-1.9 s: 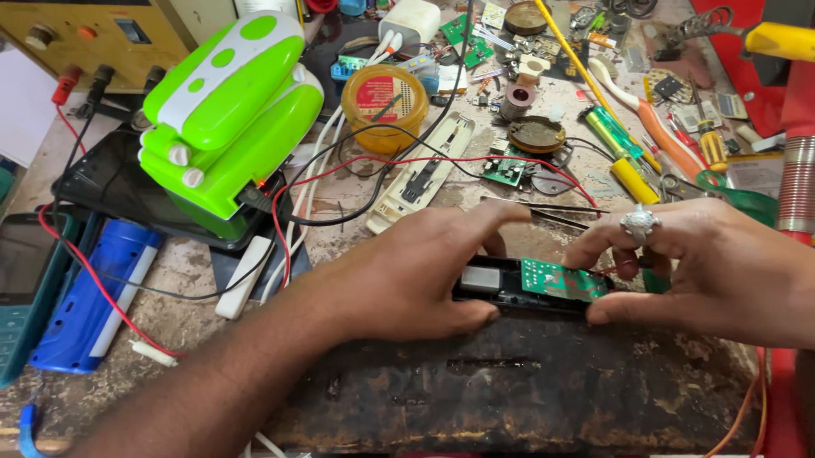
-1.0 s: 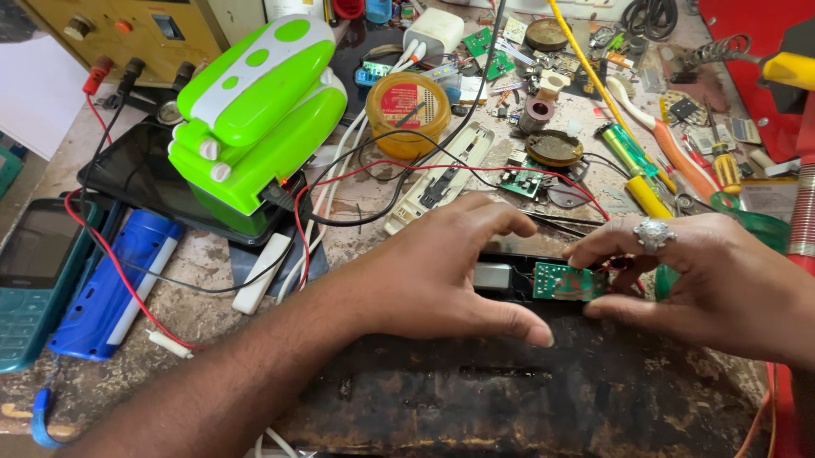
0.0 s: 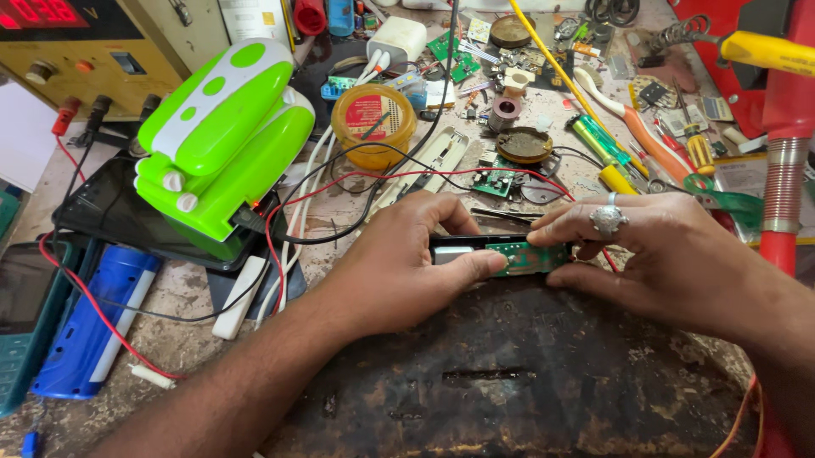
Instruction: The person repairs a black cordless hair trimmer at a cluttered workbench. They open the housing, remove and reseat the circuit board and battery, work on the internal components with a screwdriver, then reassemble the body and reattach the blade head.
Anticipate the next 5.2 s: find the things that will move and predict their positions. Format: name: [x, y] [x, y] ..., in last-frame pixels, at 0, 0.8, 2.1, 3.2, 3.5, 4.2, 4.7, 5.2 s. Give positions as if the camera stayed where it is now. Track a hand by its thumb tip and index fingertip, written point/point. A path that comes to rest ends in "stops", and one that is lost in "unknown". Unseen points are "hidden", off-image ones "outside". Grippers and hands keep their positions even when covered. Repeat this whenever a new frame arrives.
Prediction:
black trimmer body with motor and green circuit board: [499, 256] [463, 227] [467, 213] [385, 102] [390, 130] [391, 132] [396, 128] [400, 133]
left hand: [483, 267]/[452, 247] [444, 230]/[434, 218] [450, 237]/[432, 187] [394, 111]/[394, 47] [400, 132]/[406, 71] [402, 132]/[403, 82] [403, 123]/[410, 79] [412, 133]/[419, 89]
right hand: [551, 285]/[538, 237] [542, 250]/[520, 198] [536, 228]/[523, 190] [475, 142]/[458, 134] [464, 170]/[459, 154] [464, 181]/[464, 158] [472, 186]/[470, 155] [466, 180]/[470, 160]

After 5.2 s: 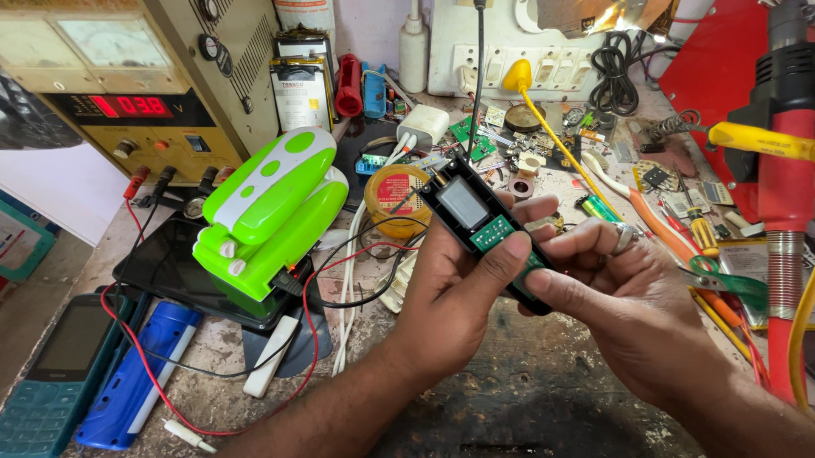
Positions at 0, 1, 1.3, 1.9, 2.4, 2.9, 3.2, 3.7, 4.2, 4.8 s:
black trimmer body with motor and green circuit board: [489, 234] [498, 237] [514, 244] [522, 246] [530, 251] [516, 248] [515, 250] [521, 251] [527, 239] [529, 238]
left hand: [513, 243]/[514, 200] [509, 255]/[524, 209] [526, 276]/[528, 219] [518, 286]/[509, 215] [505, 297]/[493, 221] [519, 307]/[465, 200] [518, 304]/[489, 224] [566, 350]/[492, 205] [536, 287]/[500, 209] [517, 287]/[505, 208]
right hand: [548, 280]/[550, 260] [537, 284]/[541, 262] [540, 286]/[535, 254] [540, 299]/[523, 282] [538, 306]/[520, 291] [535, 315]/[516, 306] [538, 319]/[509, 301] [549, 322]/[509, 285] [549, 301]/[521, 278] [562, 291]/[552, 250]

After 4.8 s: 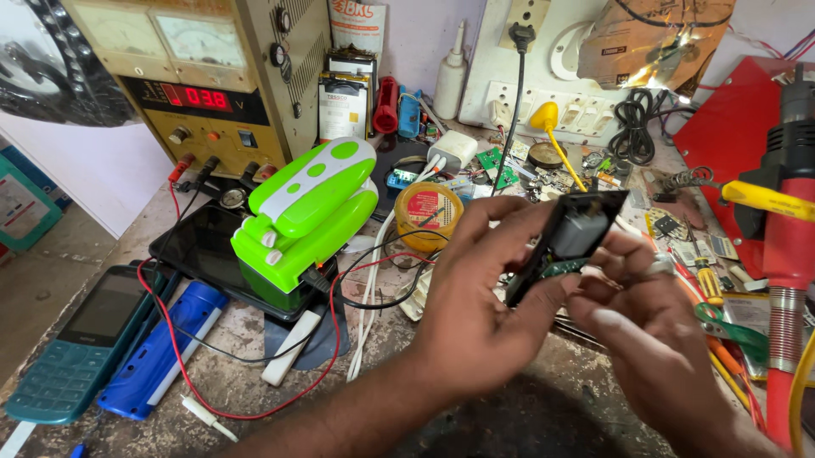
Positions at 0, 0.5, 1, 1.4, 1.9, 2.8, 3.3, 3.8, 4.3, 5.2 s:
black trimmer body with motor and green circuit board: [564, 248] [595, 281] [593, 276] [601, 274] [603, 273] [599, 276] [535, 256] [519, 247] [515, 234] [504, 227]
left hand: [559, 284]/[558, 211] [574, 317]/[604, 240] [587, 314]/[607, 236] [588, 309]/[608, 232] [592, 307]/[607, 234] [583, 308]/[597, 234] [548, 259]/[539, 223] [531, 240]/[515, 212] [528, 232]/[498, 206] [522, 228]/[483, 203]
right hand: [584, 305]/[577, 267] [599, 319]/[587, 277] [595, 306]/[575, 278] [595, 307]/[580, 270] [590, 302]/[621, 216] [587, 300]/[590, 253] [563, 305]/[535, 270] [584, 296]/[556, 270] [596, 300]/[571, 283] [579, 292]/[568, 282]

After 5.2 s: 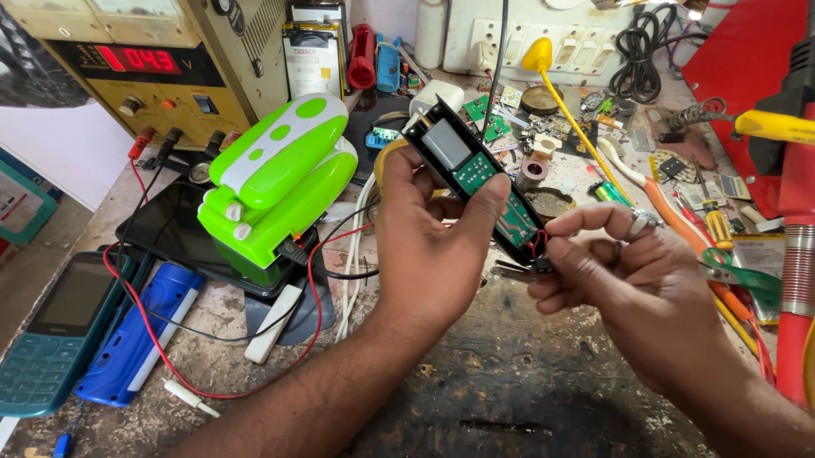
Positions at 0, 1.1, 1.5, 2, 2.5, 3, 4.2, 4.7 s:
black trimmer body with motor and green circuit board: [479, 182] [467, 169] [469, 172] [471, 174] [472, 176] [471, 178] [505, 228] [487, 192]
left hand: [496, 180]/[452, 155] [488, 175]/[437, 145] [492, 177]/[438, 146] [497, 184]/[442, 144] [490, 182]/[440, 146] [490, 183]/[442, 149] [511, 203]/[481, 189] [500, 183]/[453, 148]
right hand: [566, 249]/[555, 238] [567, 251]/[586, 219] [573, 244]/[594, 227] [569, 251]/[607, 228] [559, 252]/[565, 220] [555, 249]/[546, 207] [545, 307]/[563, 287] [554, 293]/[577, 238]

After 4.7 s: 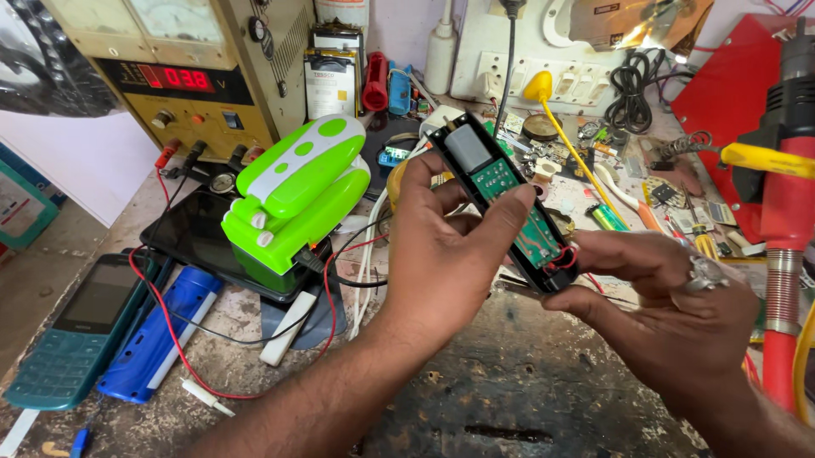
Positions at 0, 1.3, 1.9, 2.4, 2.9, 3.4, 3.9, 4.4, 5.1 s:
black trimmer body with motor and green circuit board: [504, 202] [513, 202] [510, 201] [511, 200] [542, 232] [582, 255] [542, 258] [535, 245] [515, 240]
left hand: [518, 193]/[475, 163] [536, 206]/[490, 157] [532, 204]/[485, 161] [536, 211]/[492, 161] [561, 247]/[535, 184] [585, 292]/[594, 189] [560, 261]/[548, 200] [553, 251]/[530, 188] [527, 217]/[524, 216]
right hand: [563, 294]/[584, 245] [584, 267]/[573, 252] [561, 285]/[555, 242] [559, 283]/[560, 244] [553, 277]/[550, 254] [604, 255]/[597, 239] [606, 240]/[560, 229] [542, 286]/[522, 278] [554, 280]/[522, 258]

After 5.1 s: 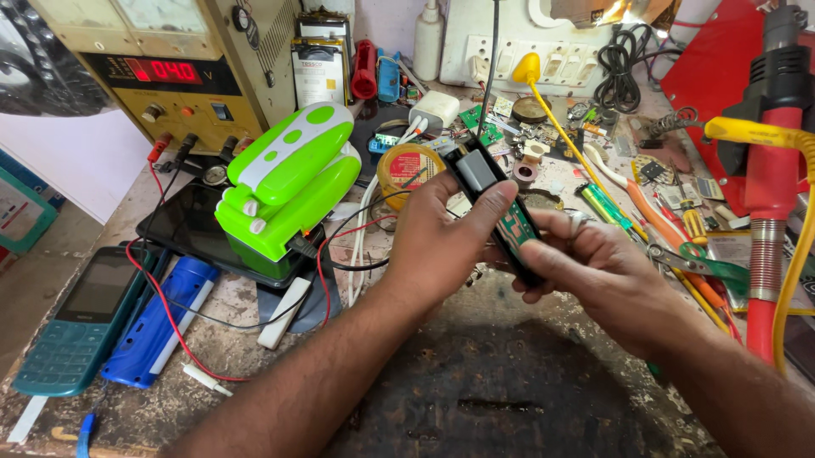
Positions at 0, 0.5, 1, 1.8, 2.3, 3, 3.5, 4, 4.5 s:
black trimmer body with motor and green circuit board: [497, 210] [485, 207] [476, 217] [514, 188] [424, 125] [406, 110] [435, 189] [423, 279] [523, 396]
black trimmer cover with white inside: [432, 229] [432, 229] [432, 229] [432, 229] [432, 229] [386, 237] [455, 303] [593, 234] [718, 214]
left hand: [506, 186]/[505, 186] [482, 170]/[469, 165] [475, 184]/[446, 167] [474, 162]/[466, 139] [367, 93]/[390, 104] [355, 74]/[354, 64] [407, 174]/[387, 133] [401, 324]/[359, 284] [491, 430]/[473, 373]
right hand: [534, 246]/[505, 229] [515, 263]/[536, 224] [508, 265]/[521, 253] [531, 259]/[568, 181] [577, 197]/[582, 161] [450, 236]/[441, 228] [499, 279]/[480, 277] [584, 213]/[559, 205] [685, 147]/[638, 147]

